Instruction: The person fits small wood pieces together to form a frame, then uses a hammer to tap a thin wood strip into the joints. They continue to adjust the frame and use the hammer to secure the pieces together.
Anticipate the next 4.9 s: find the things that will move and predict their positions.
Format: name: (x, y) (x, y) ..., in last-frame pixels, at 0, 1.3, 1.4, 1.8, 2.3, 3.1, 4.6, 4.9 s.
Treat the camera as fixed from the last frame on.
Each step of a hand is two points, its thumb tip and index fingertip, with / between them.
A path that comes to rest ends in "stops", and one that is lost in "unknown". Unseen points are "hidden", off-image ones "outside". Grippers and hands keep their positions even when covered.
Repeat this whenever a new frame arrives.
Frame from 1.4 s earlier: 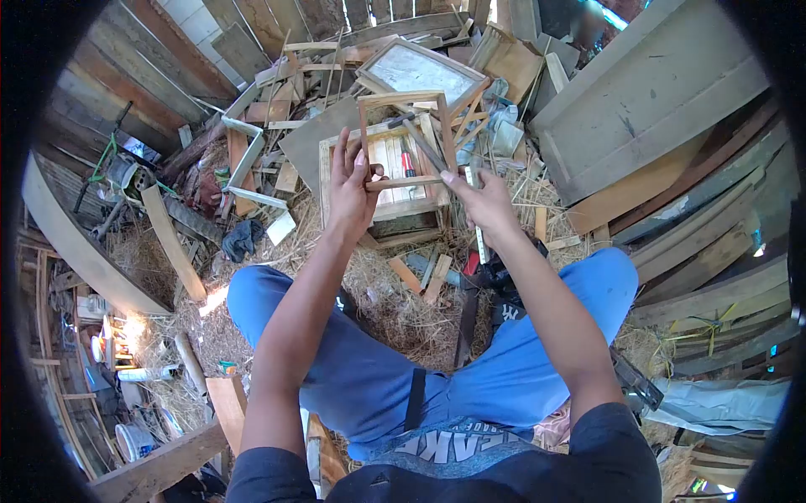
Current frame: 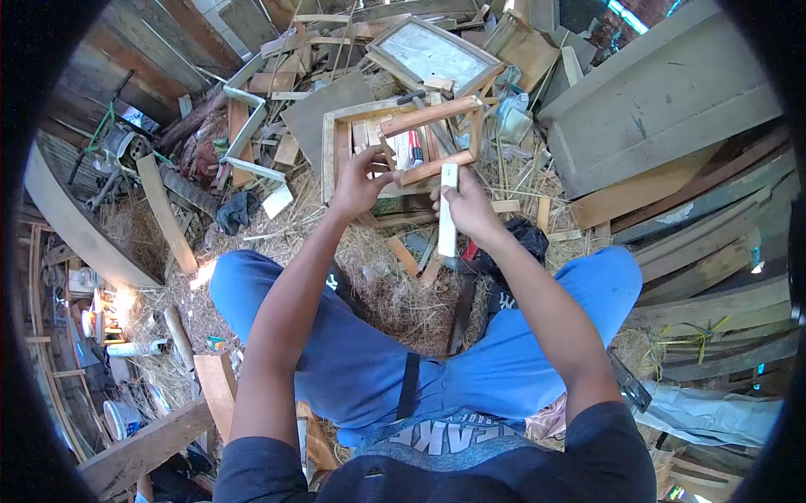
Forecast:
small rectangular wooden frame: (431, 141) (407, 154) stops
thin pale wood strip: (448, 210) (396, 218) stops
left hand: (399, 173)/(393, 150) (373, 178)/(370, 156) (372, 177)/(369, 156) (372, 178)/(371, 156) (371, 177)/(370, 155) (370, 175)/(368, 154) (364, 172)/(364, 163) (365, 173)/(364, 165)
right hand: (442, 182)/(438, 170) (387, 203)/(395, 197) (385, 202)/(392, 200) (384, 201)/(395, 209) (381, 199)/(397, 210) (380, 195)/(395, 213) (382, 198)/(395, 217) (382, 203)/(395, 219)

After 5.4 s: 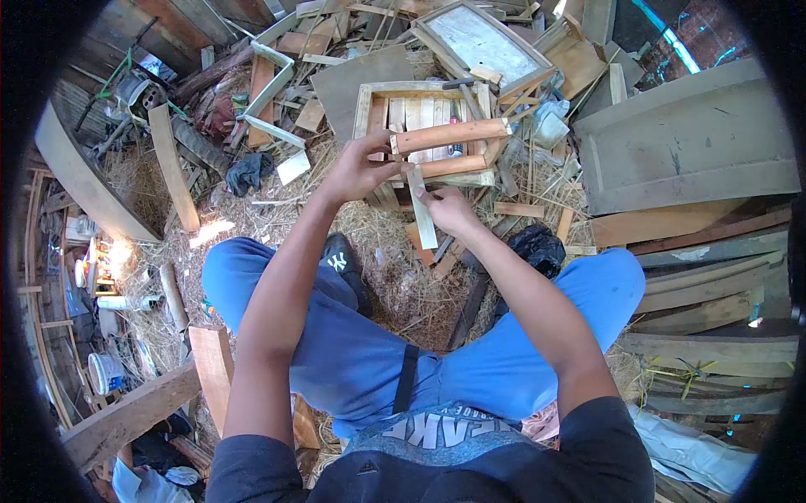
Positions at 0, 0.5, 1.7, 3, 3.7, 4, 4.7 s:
left hand: (402, 164)/(405, 144) (402, 168)/(406, 146) (391, 149)/(395, 129) (421, 202)/(420, 215) stops
right hand: (416, 186)/(427, 204) (415, 183)/(423, 203) (414, 186)/(428, 211) (412, 187)/(423, 207) (419, 188)/(428, 209) (441, 191)/(450, 217) (536, 225)/(528, 241)

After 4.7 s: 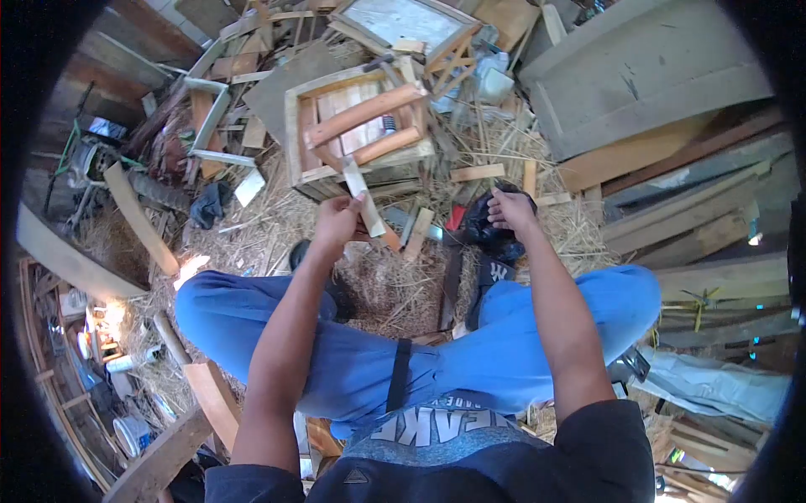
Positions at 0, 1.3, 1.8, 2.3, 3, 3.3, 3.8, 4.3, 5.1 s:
right hand: (493, 184)/(489, 202) (509, 216)/(507, 212) (505, 215)/(504, 218) (511, 217)/(510, 217) (512, 217)/(511, 214) (505, 214)/(504, 216) (501, 199)/(497, 197) (449, 178)/(447, 175) (353, 149)/(352, 144)

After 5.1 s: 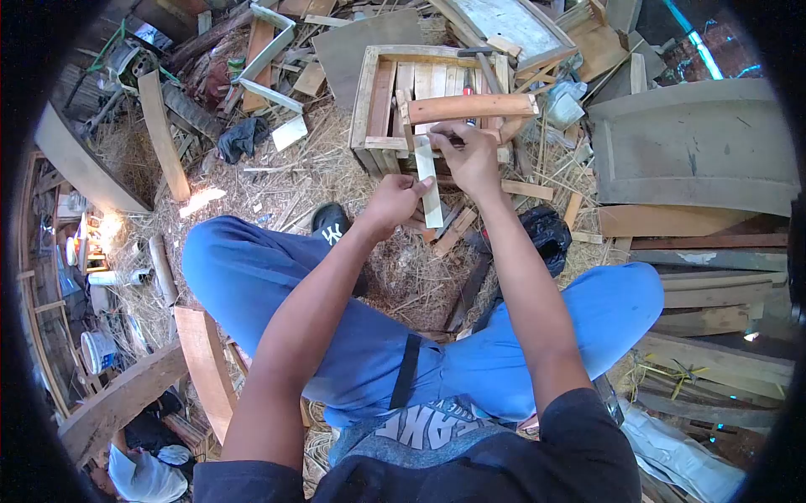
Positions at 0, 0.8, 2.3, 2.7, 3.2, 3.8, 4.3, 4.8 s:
long-handled hammer: (499, 97) (499, 97) (499, 97) (499, 97) (499, 97) (501, 104) (556, 108) (547, 195)
right hand: (436, 132)/(437, 126) (430, 137)/(431, 132) (427, 146)/(426, 139) (431, 145)/(427, 133) (478, 162)/(476, 164) (515, 134)/(521, 127) (554, 131)/(553, 134) (535, 257)/(526, 255)

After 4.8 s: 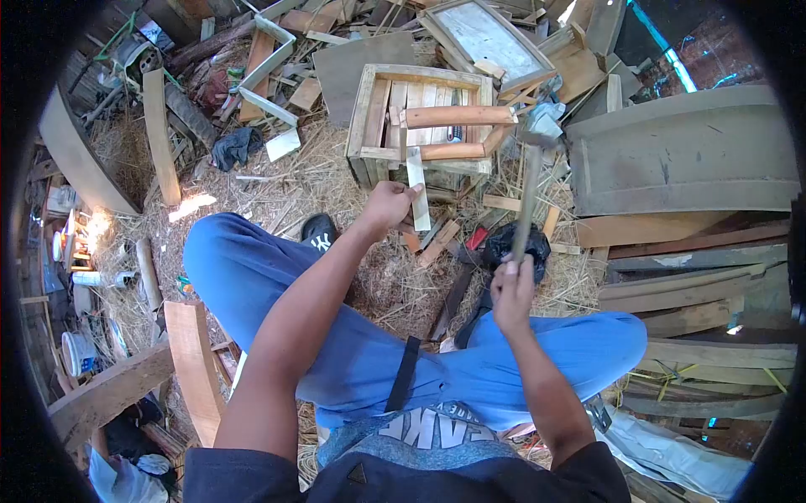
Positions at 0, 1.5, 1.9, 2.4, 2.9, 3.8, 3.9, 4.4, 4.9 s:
long-handled hammer: (526, 201) (449, 193) (452, 191) (450, 196) stops
right hand: (517, 256)/(508, 255) (467, 245)/(469, 236) (469, 243)/(470, 234) (469, 245)/(470, 235) (468, 245)/(472, 233) (467, 246)/(472, 234) (468, 246)/(472, 233) (467, 249)/(468, 241) (468, 247)/(469, 240)

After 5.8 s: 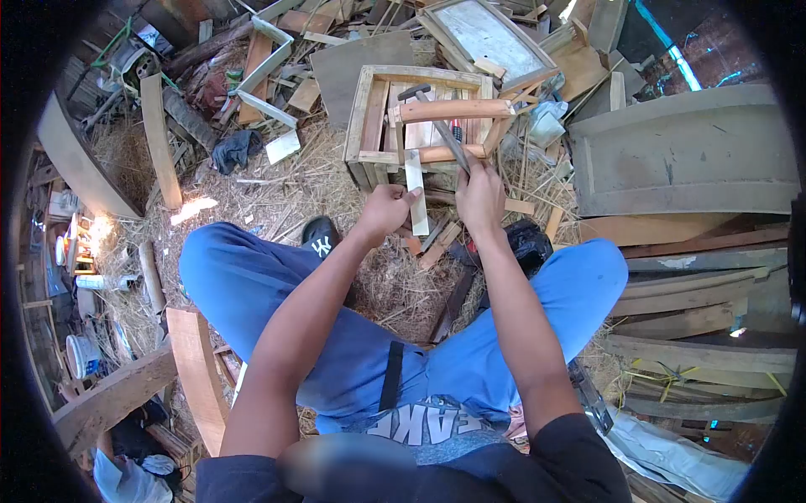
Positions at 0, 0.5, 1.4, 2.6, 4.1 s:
small rectangular wooden frame: (451, 130) (451, 130) (451, 130) (426, 124) (427, 111)
thin pale wood strip: (417, 192) (417, 193) (417, 198) (408, 170) (426, 165)
long-handled hammer: (447, 137) (450, 139) (450, 139) (461, 123) (518, 163)
left hand: (418, 186)/(414, 199) (419, 186)/(416, 198) (419, 187)/(418, 200) (410, 162)/(399, 143) (421, 176)/(418, 145)
right hand: (462, 167)/(468, 150) (419, 157)/(414, 147) (419, 155)/(419, 150) (486, 153)/(482, 136) (515, 185)/(508, 183)

